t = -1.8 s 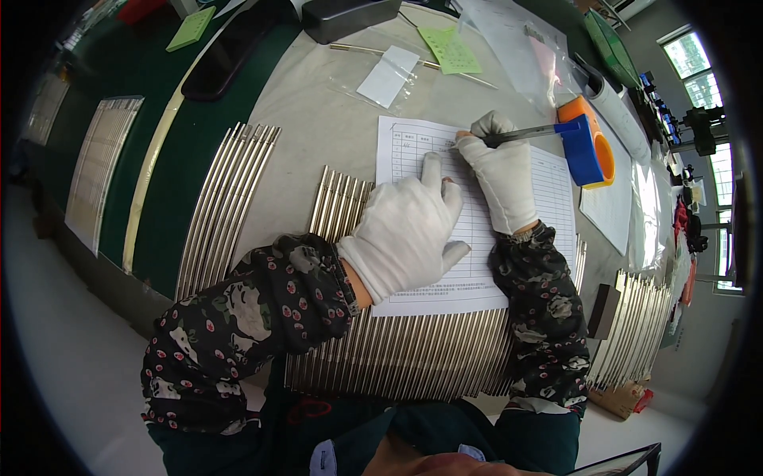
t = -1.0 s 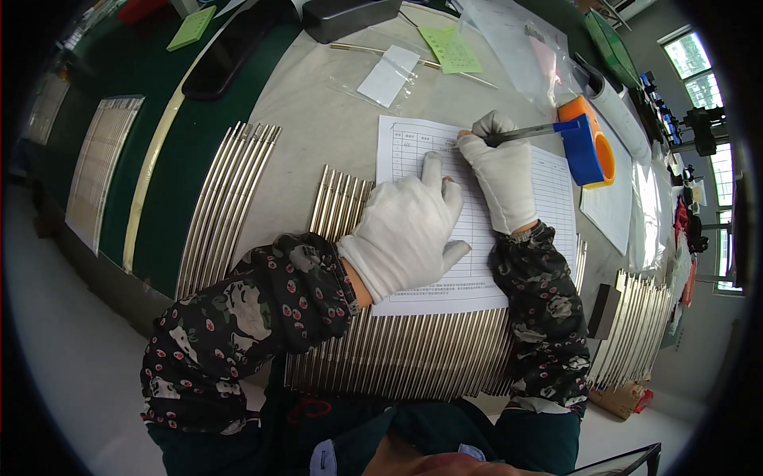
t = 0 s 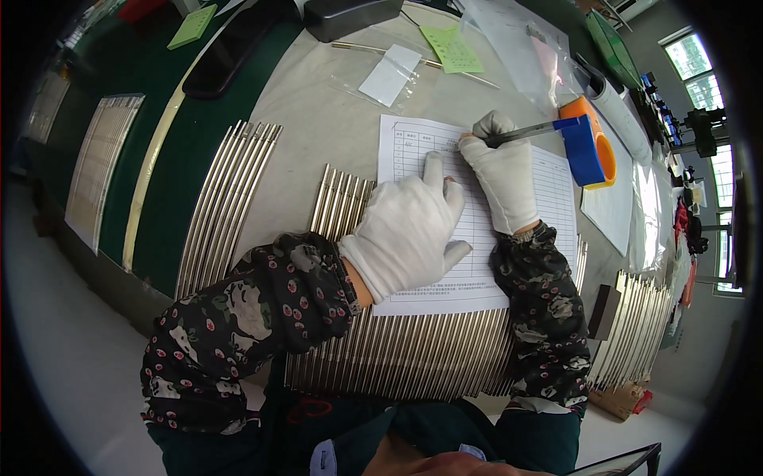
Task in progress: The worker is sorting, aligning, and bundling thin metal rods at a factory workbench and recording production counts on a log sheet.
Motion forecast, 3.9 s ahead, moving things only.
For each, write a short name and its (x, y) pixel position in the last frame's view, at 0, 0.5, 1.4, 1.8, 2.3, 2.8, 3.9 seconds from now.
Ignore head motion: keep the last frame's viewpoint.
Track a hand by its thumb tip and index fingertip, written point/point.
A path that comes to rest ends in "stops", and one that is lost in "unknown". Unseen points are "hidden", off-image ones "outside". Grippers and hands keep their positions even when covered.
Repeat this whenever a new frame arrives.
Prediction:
blue-capped ballpoint pen: (526, 132) (525, 131) (531, 137) (525, 132) (507, 141) (613, 203) (667, 295)
left hand: (448, 248)/(436, 190) (446, 248)/(436, 189) (446, 249)/(438, 189) (442, 245)/(435, 186) (431, 240)/(423, 184) (411, 218)/(410, 163) (401, 197)/(403, 147)
right hand: (466, 139)/(471, 145) (466, 139)/(474, 148) (474, 140)/(480, 148) (469, 138)/(475, 145) (480, 111)/(473, 108) (609, 175)/(602, 175) (676, 274)/(671, 270)

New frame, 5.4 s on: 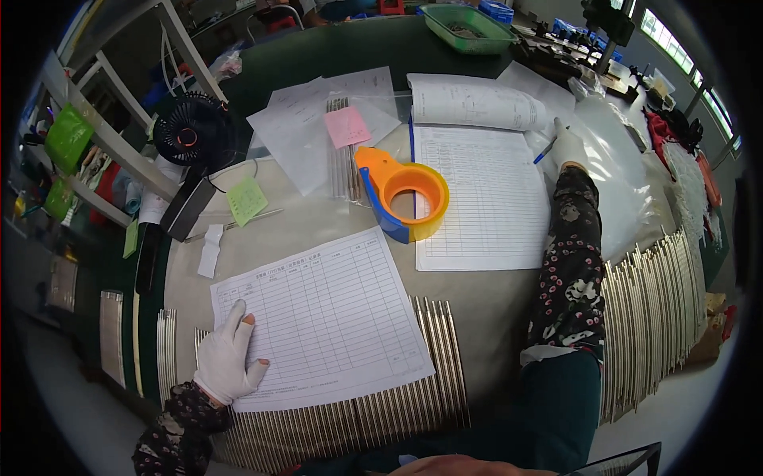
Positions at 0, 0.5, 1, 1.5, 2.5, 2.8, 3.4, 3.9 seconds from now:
blue-capped ballpoint pen: (546, 150) (547, 161) (629, 187) (531, 409) (494, 439) (496, 438) (496, 437) (521, 463)
filled-in table sheet with drawing on back: (542, 95) (564, 111) (592, 113) (471, 297) (493, 272) stops
left hand: (261, 363)/(246, 317) (262, 367)/(246, 321) (271, 354)/(255, 312) (272, 344)/(257, 306) (265, 351)/(251, 310) (263, 350)/(252, 310) (266, 350)/(252, 309) (287, 350)/(271, 313)
right hand: (557, 135)/(553, 119) (568, 144)/(567, 145) (639, 158)/(639, 155) (550, 365)/(549, 351) (498, 403)/(497, 400) (499, 402)/(497, 398) (498, 401)/(498, 396) outside/(520, 367)

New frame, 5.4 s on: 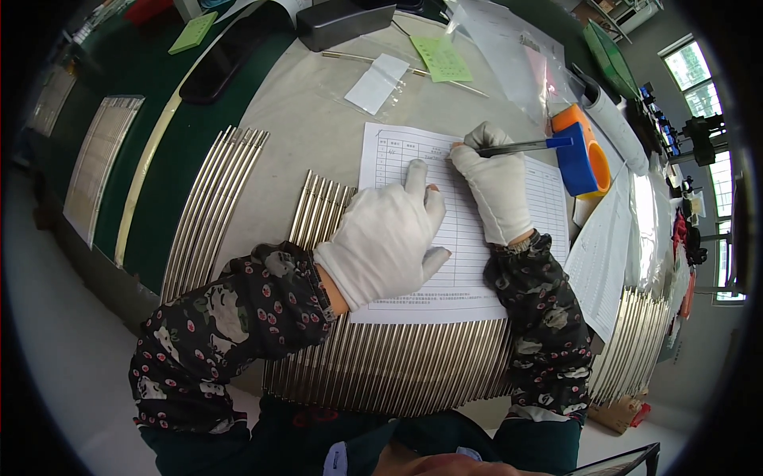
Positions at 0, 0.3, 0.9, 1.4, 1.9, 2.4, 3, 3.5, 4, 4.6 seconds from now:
blue-capped ballpoint pen: (515, 148) (515, 146) (516, 147) (514, 147) (549, 147) (600, 225) (567, 246) (564, 245) (569, 246) (556, 158)
left hand: (428, 254)/(421, 198) (427, 253)/(420, 197) (426, 251)/(418, 197) (424, 254)/(417, 200) (425, 249)/(421, 194) (419, 247)/(413, 196) (414, 247)/(411, 193) (446, 260)/(453, 218) (481, 239)/(479, 210) (482, 243)/(477, 205)
right hand: (456, 149)/(462, 158) (457, 150)/(464, 158) (457, 149)/(465, 157) (458, 152)/(464, 159) (503, 126)/(505, 137) (564, 200)/(564, 212) (526, 224)/(531, 234) (522, 225)/(528, 233) (527, 225)/(534, 235) (503, 148)/(508, 158)

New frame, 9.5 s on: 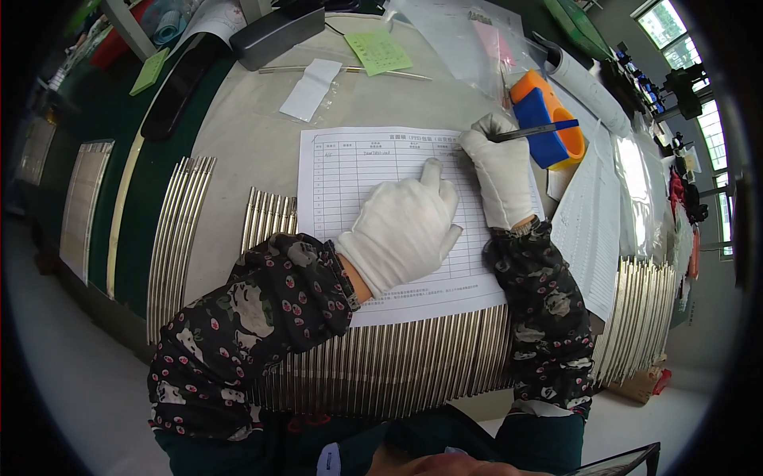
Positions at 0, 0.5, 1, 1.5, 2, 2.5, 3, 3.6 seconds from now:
blue-capped ballpoint pen: (522, 132) (640, 177) (636, 316) (619, 332) (610, 329) (610, 325) (631, 278) (533, 150)
left hand: (444, 231)/(428, 202) (442, 228)/(427, 200) (436, 350)/(450, 331) outside outside outside outside (296, 461)/outside
right hand: (466, 135)/(468, 141) (605, 138)/(601, 148) (620, 284)/(612, 282) (603, 305)/(593, 303) (593, 299)/(583, 299) (593, 296)/(584, 295) (614, 240)/(592, 235) (480, 136)/(479, 142)

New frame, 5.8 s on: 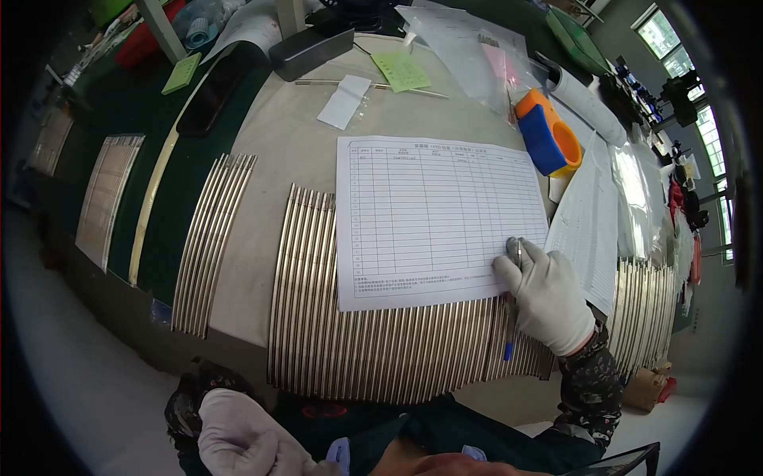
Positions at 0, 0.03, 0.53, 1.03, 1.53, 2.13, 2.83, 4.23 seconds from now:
blue-capped ballpoint pen: (514, 300) (512, 299) (504, 302) (480, 304) (673, 187) (632, 228) (617, 294) (714, 270)
mostly blank log sheet: (438, 219) (435, 219) (435, 222) (448, 214) (591, 125) (636, 170) (656, 211) (656, 211)
filled-in table sheet with drawing on back: (588, 220) (588, 220) (588, 220) (588, 220) (588, 220) (588, 220) (572, 235) (703, 207)
left hand: (313, 468)/outside (314, 468)/outside (315, 474)/outside (278, 367)/(272, 356) (227, 320)/(217, 305) (215, 284)/(206, 255) (215, 284)/(209, 253) (221, 282)/(224, 256)
right hand: (519, 289)/(509, 260) (519, 289)/(509, 259) (510, 282)/(503, 257) (484, 282)/(490, 271) (683, 149)/(685, 143) (646, 220)/(645, 216) (606, 284)/(627, 276) (723, 264)/(727, 260)

